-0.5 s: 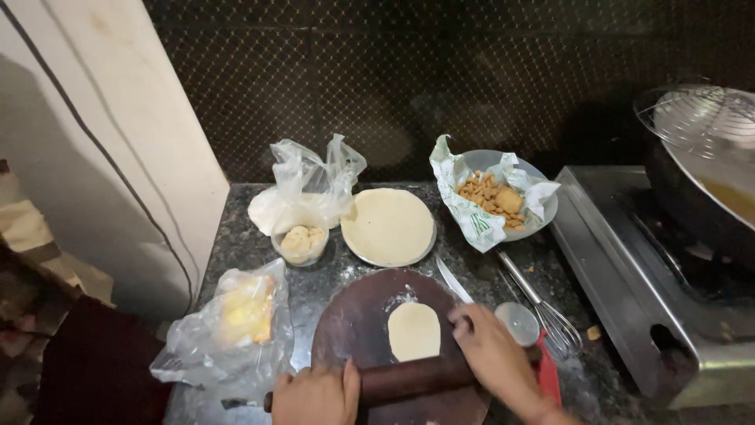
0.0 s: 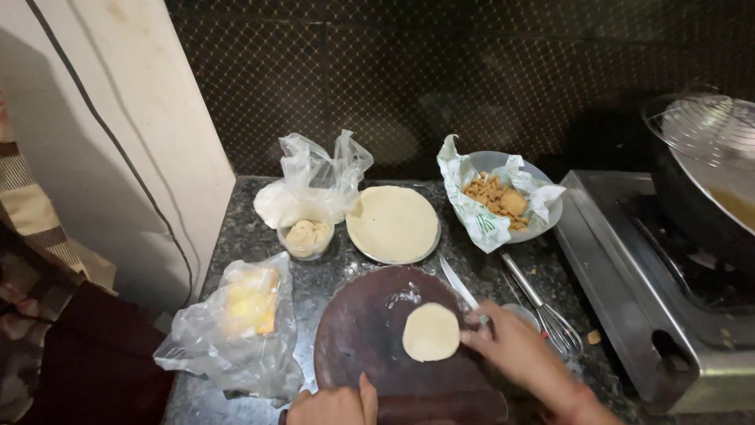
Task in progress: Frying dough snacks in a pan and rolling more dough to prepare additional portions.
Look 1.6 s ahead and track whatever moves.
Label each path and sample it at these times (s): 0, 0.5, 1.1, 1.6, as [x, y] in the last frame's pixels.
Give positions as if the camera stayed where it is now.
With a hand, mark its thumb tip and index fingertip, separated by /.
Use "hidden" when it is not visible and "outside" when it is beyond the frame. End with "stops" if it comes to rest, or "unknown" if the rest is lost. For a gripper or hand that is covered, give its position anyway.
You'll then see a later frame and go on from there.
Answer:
dark wooden rolling pin: [419, 408] [396, 302] [410, 353] [422, 387]
small flat dough disc: [431, 332] [427, 301] [428, 315] [430, 323]
left hand: [367, 380]/[346, 407] [357, 246]/[345, 260] [358, 322]/[340, 322] [379, 354]/[353, 387]
right hand: [464, 332]/[473, 323] [462, 252]/[468, 257] [482, 318]/[493, 321] [433, 303]/[445, 286]

